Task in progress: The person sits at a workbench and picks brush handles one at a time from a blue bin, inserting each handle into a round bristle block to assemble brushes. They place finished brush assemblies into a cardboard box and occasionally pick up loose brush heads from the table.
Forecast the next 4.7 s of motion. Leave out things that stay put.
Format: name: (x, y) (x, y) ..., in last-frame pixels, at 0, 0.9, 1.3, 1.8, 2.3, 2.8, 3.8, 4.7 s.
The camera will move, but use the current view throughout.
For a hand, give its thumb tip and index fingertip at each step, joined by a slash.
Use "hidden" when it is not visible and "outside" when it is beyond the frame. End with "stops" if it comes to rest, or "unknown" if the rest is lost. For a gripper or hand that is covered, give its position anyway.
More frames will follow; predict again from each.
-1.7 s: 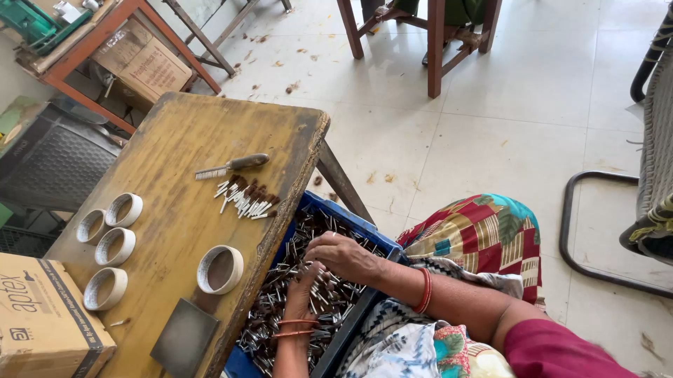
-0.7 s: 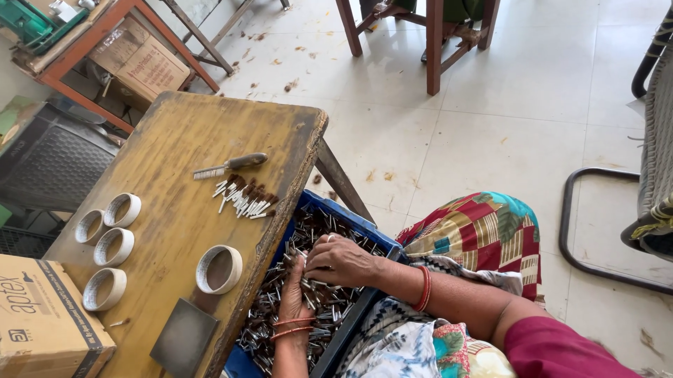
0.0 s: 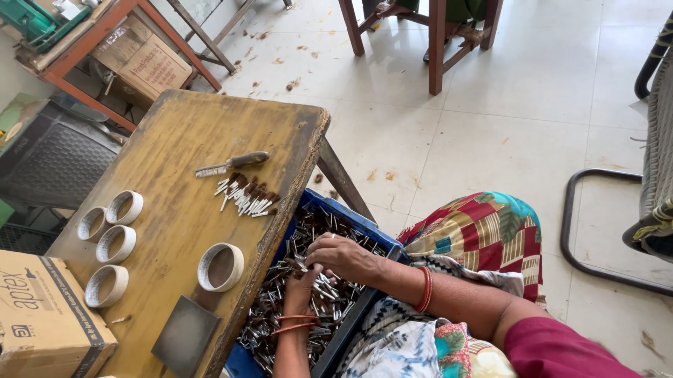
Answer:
bunch of small brown-bristled brushes: (301, 267) (298, 280) (302, 268) (304, 270) (311, 267) (301, 266) (306, 266) (305, 275)
left hand: (321, 266)/(320, 259) (292, 264)/(300, 263) (325, 259)/(319, 257) (313, 261)/(318, 255) (334, 266)/(325, 258) (316, 261)/(312, 252) (328, 264)/(318, 256) (299, 256)/(305, 255)
right hand: (317, 266)/(308, 261) (317, 299)/(300, 298) (312, 282)/(302, 266) (323, 259)/(312, 256) (322, 276)/(306, 274) (313, 279)/(305, 271) (320, 270)/(312, 267) (328, 298)/(306, 301)

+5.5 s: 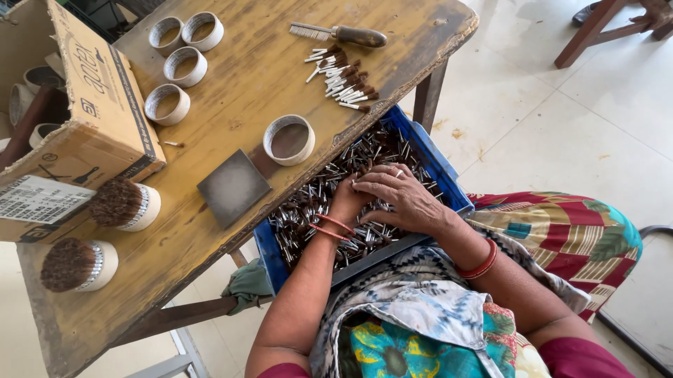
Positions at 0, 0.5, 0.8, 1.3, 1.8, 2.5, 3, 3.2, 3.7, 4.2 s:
left hand: (379, 190)/(380, 176) (369, 177)/(369, 171) (383, 189)/(375, 174) (382, 189)/(375, 175) (382, 192)/(381, 172) (383, 190)/(382, 180) (369, 172)/(377, 165) (358, 169)/(361, 169) (367, 172)/(373, 171) (375, 182)/(376, 177)
right hand: (365, 221)/(355, 184) (379, 187)/(377, 179) (375, 187)/(369, 167) (380, 189)/(377, 182) (368, 215)/(355, 172) (382, 207)/(365, 187) (380, 192)/(371, 180) (387, 204)/(361, 194) (368, 210)/(365, 190) (388, 187)/(381, 176)

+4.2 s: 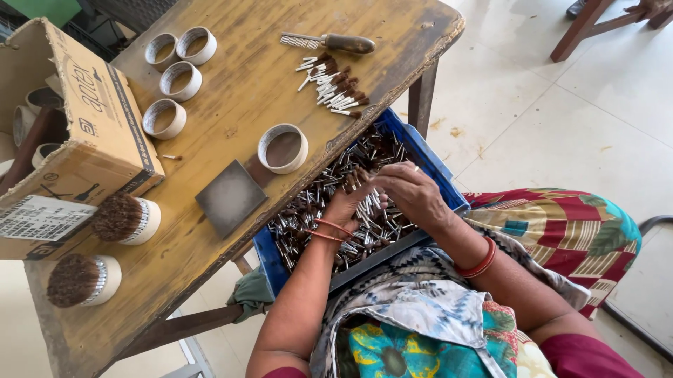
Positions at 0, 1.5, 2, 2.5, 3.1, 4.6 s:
left hand: (371, 183)/(371, 178) (377, 186)/(374, 177) (381, 200)/(378, 175) (377, 194)/(372, 181) (378, 188)/(374, 174) (356, 176)/(358, 170)
right hand: (382, 188)/(375, 177) (385, 186)/(376, 181) (366, 218)/(349, 174) (370, 195)/(364, 173) (378, 176)/(374, 157) (376, 192)/(370, 179)

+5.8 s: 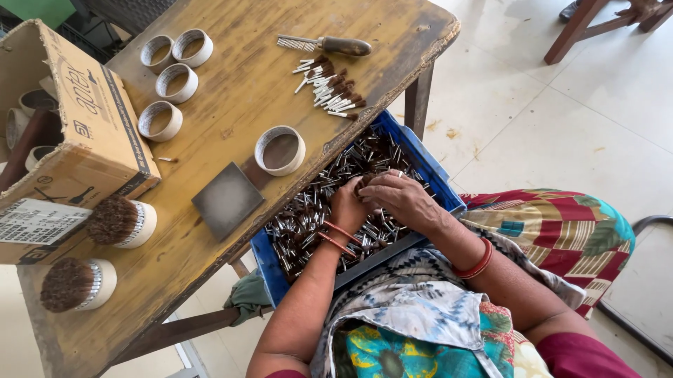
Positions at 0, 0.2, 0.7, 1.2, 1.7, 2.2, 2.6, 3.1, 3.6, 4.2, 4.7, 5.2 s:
bunch of small brown-bristled brushes: (364, 189) (360, 186) (353, 189) (357, 190) (362, 188) (361, 200) (362, 182) (360, 184) (367, 187) (363, 197) (368, 192) (300, 150)
left hand: (378, 200)/(371, 183) (376, 193)/(376, 182) (369, 183)/(369, 173) (356, 177)/(367, 173) (377, 191)/(377, 175) (382, 204)/(385, 183) (370, 192)/(368, 185) (370, 183)/(371, 175) (384, 191)/(368, 170) (385, 206)/(385, 183) (380, 208)/(365, 171) (288, 179)/(213, 134)
right hand: (371, 205)/(362, 192) (371, 210)/(360, 193) (361, 222)/(354, 177) (364, 218)/(358, 212) (372, 193)/(367, 168) (366, 227)/(347, 176) (363, 215)/(354, 193) (377, 194)/(379, 186) (368, 199)/(365, 178) (367, 227)/(349, 181) (355, 214)/(358, 171) (277, 140)/(282, 134)

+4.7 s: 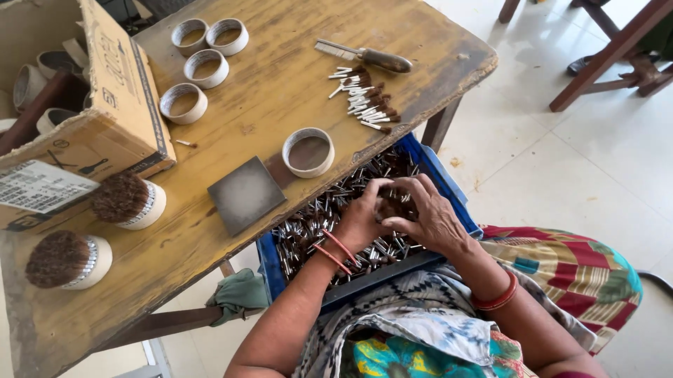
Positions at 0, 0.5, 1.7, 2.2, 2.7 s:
bunch of small brown-bristled brushes: (394, 205) (342, 152) (318, 142) stops
left hand: (402, 222)/(392, 184) (321, 178)/(257, 121) (394, 211)/(398, 201) (301, 127)/(310, 123) (306, 129)/(306, 123)
right hand: (384, 224)/(393, 182) (323, 138)/(329, 133) (462, 168)/(441, 176) (366, 190)/(364, 179) (304, 189)/(316, 168)

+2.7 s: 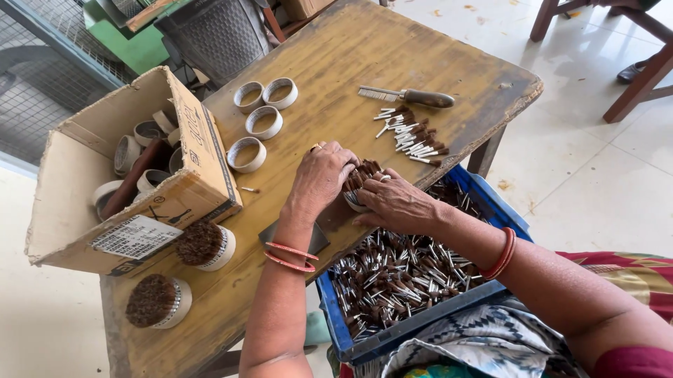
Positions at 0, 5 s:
bunch of small brown-bristled brushes: (363, 180) (392, 157)
left hand: (354, 168)/(354, 163) (406, 256)/(414, 224)
right hand: (357, 224)/(366, 203) (511, 183)/(509, 173)

